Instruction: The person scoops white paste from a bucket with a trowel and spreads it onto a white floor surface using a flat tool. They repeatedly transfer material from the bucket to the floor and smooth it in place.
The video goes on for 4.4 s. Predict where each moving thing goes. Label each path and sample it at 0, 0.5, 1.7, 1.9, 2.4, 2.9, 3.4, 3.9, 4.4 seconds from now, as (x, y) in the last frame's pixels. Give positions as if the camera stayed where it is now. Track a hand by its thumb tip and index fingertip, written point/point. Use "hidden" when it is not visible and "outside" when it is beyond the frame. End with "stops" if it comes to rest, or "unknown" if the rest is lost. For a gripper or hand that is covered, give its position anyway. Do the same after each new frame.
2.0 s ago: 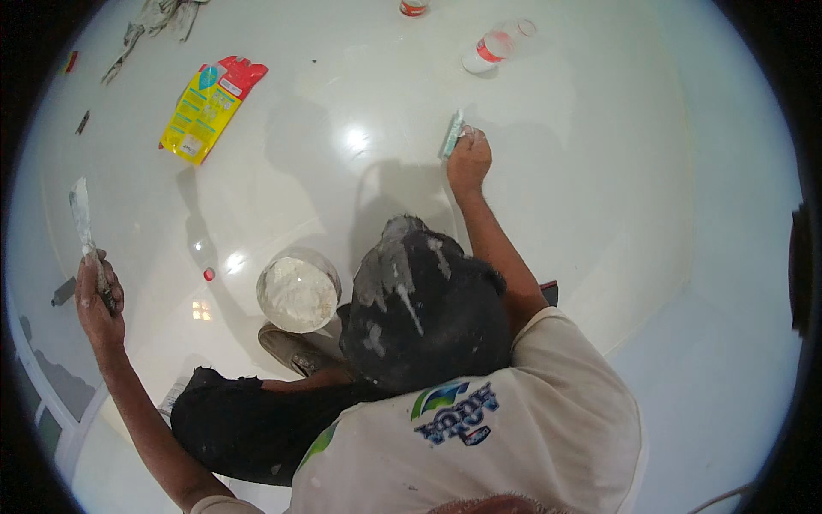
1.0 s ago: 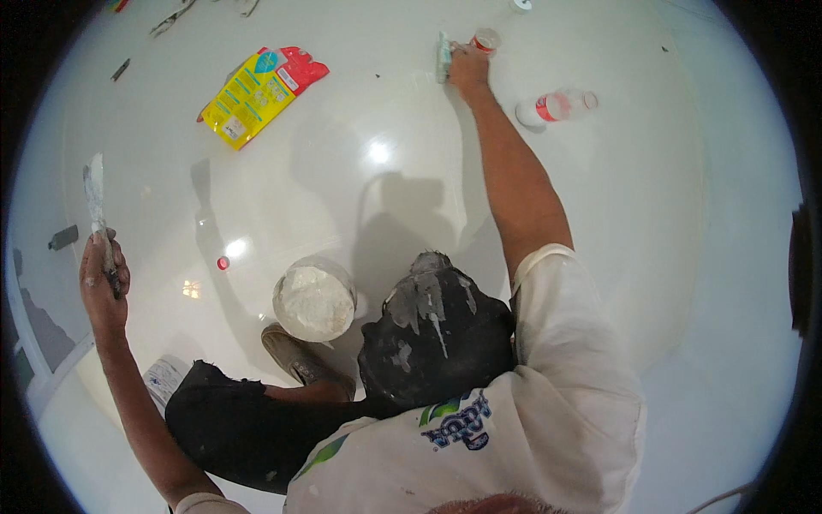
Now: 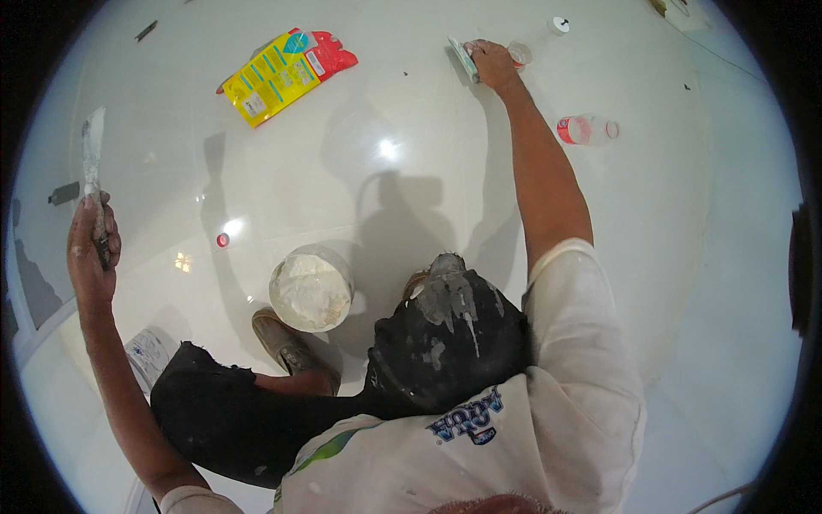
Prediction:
teal rubber grout float: (462, 60) (463, 65) (452, 97) (378, 133) (325, 148) (342, 164) (424, 183) (295, 202) (385, 183)
paste-covered metal putty knife: (92, 177) (87, 174) (76, 174) (76, 172) (72, 188) (80, 236) (78, 256) (106, 251) (238, 334)
left hand: (91, 200)/(106, 198) (84, 200)/(100, 197) (77, 197)/(94, 192) (75, 198)/(93, 191) (75, 206)/(93, 195) (61, 224)/(77, 212) (59, 224)/(74, 217) (98, 252)/(123, 251) (240, 354)/(258, 359)
right hand: (471, 55)/(467, 51) (467, 69)/(467, 67) (445, 109)/(438, 101) (392, 118)/(388, 111) (334, 146)/(329, 133) (345, 147)/(342, 141) (424, 174)/(427, 172) (299, 183)/(304, 180) (382, 168)/(380, 170)

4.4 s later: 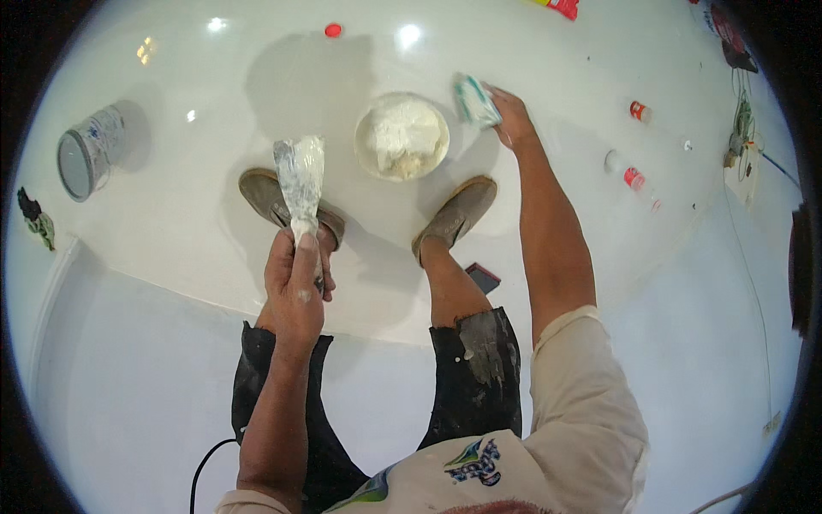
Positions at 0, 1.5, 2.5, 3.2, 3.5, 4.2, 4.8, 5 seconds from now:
teal rubber grout float: (475, 102) (364, 70) (314, 91) (310, 110) (304, 93) (275, 183) (375, 165) (379, 171)
paste-covered metal putty knife: (302, 206) (244, 195) (224, 206) (217, 206) (202, 228) (235, 264) (326, 240) (329, 243)
left hand: (303, 235)/(318, 242) (252, 219)/(267, 226) (228, 231)/(245, 235) (223, 235)/(244, 239) (214, 249)/(236, 244) (253, 280)/(270, 274) (326, 269)/(339, 281) (329, 271)/(341, 285)
right hand: (486, 92)/(476, 86) (380, 62)/(380, 62) (311, 79)/(310, 74) (305, 93)/(316, 88) (308, 78)/(319, 77) (278, 167)/(278, 167) (379, 155)/(358, 143) (383, 158)/(363, 144)

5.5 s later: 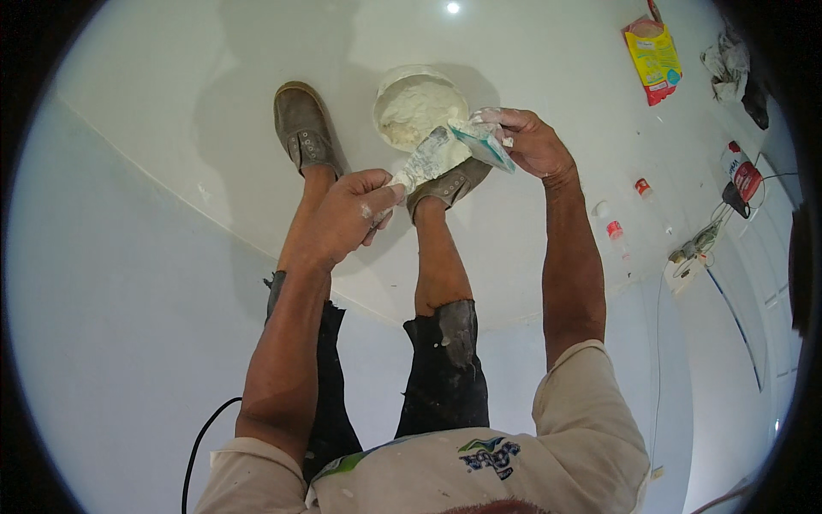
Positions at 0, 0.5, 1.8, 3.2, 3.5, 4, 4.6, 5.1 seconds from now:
teal rubber grout float: (483, 141) (449, 140) (461, 124) (439, 103) (463, 114) (527, 189) (540, 186) (373, 142)
paste-covered metal putty knife: (421, 164) (402, 158) (377, 125) (401, 146) (385, 145) (384, 167) (343, 172) (378, 223)
left hand: (401, 185)/(395, 208) (394, 182)/(382, 195) (367, 149)/(355, 150) (384, 156)/(401, 180) (369, 153)/(390, 172) (376, 172)/(381, 190) (365, 199)/(365, 218) (394, 238)/(399, 247)
right hand: (489, 132)/(473, 118) (461, 153)/(468, 130) (475, 139)/(475, 125) (448, 117)/(455, 102) (465, 140)/(468, 124) (534, 198)/(541, 196) (548, 189)/(544, 176) (374, 141)/(370, 119)

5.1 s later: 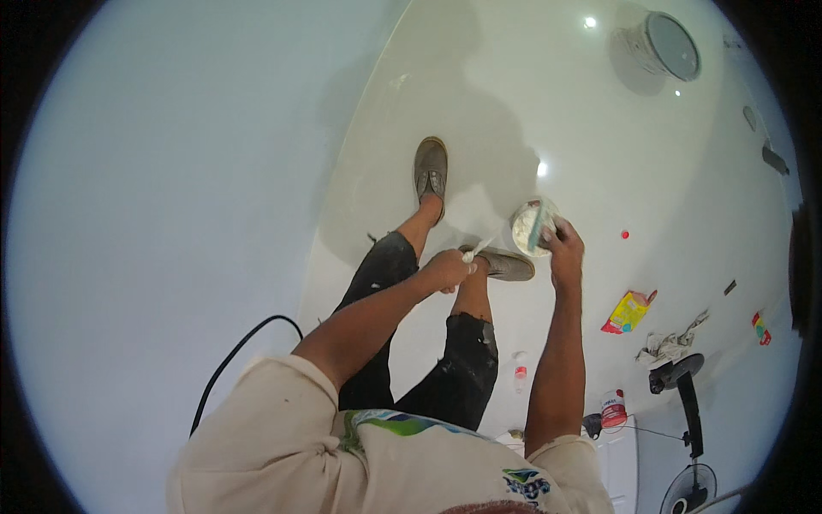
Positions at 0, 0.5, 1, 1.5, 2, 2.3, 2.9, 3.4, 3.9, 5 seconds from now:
teal rubber grout float: (539, 226) (439, 89) (369, 120) (379, 108) (389, 73) (371, 142) (426, 76) (452, 89) (390, 76) (389, 86)
left hand: (476, 267)/(466, 273) (484, 298)/(484, 289) (489, 293)/(489, 288) (481, 273)/(479, 272) (482, 269)/(478, 272) (493, 290)/(490, 285) (490, 286)/(491, 286) (491, 293)/(491, 291) (486, 292)/(487, 289) (502, 298)/(502, 293)
right hand: (546, 229)/(548, 217) (442, 92)/(452, 86) (379, 113)/(380, 107) (388, 101)/(385, 95) (393, 73)/(391, 71) (380, 132)/(378, 128) (428, 73)/(432, 69) (455, 86)/(455, 83) (394, 71)/(395, 69) (390, 78)/(394, 72)

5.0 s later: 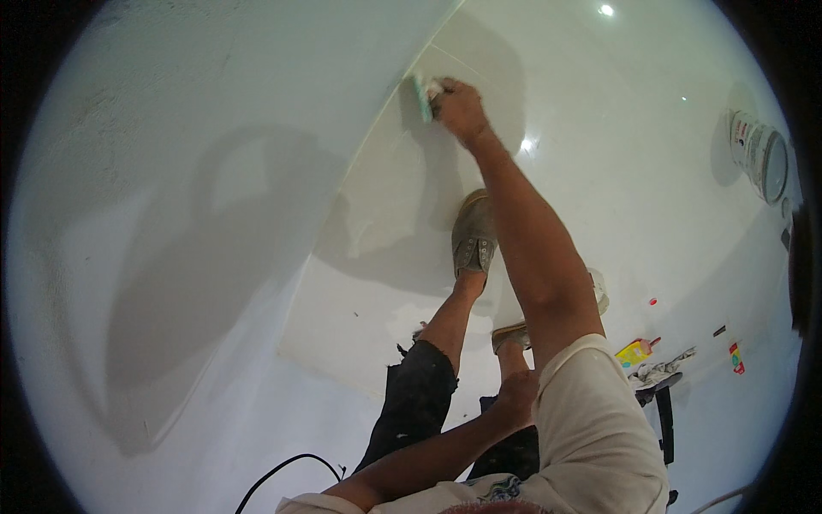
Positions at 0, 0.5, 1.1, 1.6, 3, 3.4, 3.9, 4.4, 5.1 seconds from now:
teal rubber grout float: (425, 98) (381, 168) (378, 225) (602, 244) (597, 348) (590, 326) (582, 300) (591, 341) (598, 270)
paste-covered metal putty knife: hidden hidden hidden (555, 303) (582, 344) (575, 342) (549, 332) (553, 334) (547, 328)
left hand: (543, 392)/(540, 380) (539, 385)/(543, 383) (554, 385)/(551, 383) (550, 330)/(540, 332) (573, 355)/(553, 367) (564, 351)/(545, 364) (540, 344)/(524, 354) (560, 342)/(546, 347) (547, 346)/(532, 356)
right hand: (431, 87)/(434, 75) (390, 154)/(391, 143) (376, 226)/(374, 219) (617, 252)/(596, 226) (601, 352)/(608, 340) (581, 331)/(595, 326) (576, 312)/(582, 308) (595, 344)/(594, 333) (607, 274)/(596, 262)

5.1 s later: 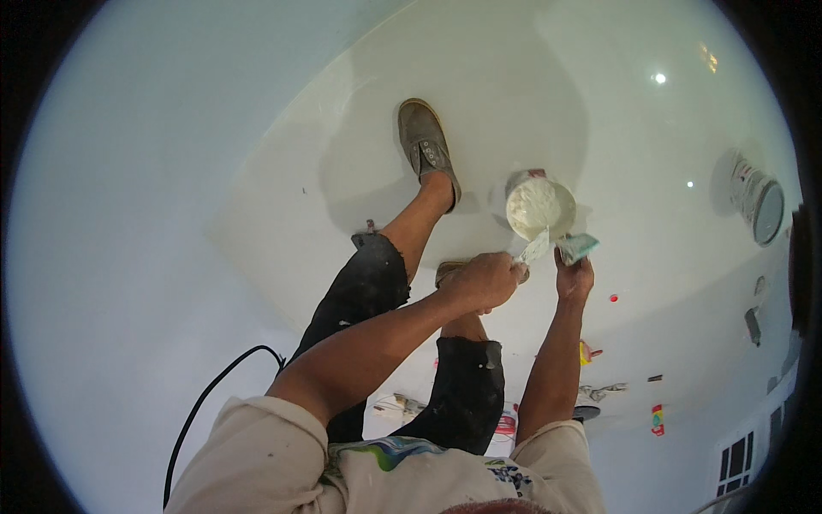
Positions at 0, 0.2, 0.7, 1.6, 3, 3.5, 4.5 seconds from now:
teal rubber grout float: (577, 247) (590, 185) (519, 21) outside outside outside (442, 29)
paste-covered metal putty knife: (532, 252) (524, 250) (549, 236) (536, 277) (545, 281) (522, 284) (524, 280)
left hand: (528, 270)/(505, 282) (515, 271)/(496, 277) (542, 262)/(524, 271) (521, 298)/(502, 304) (528, 300)/(508, 304) (515, 295)/(498, 303) (515, 299)/(500, 304)
right hand: (585, 254)/(577, 240) (600, 183)/(596, 181) (524, 17)/(519, 19) outside outside outside (441, 29)/(437, 26)

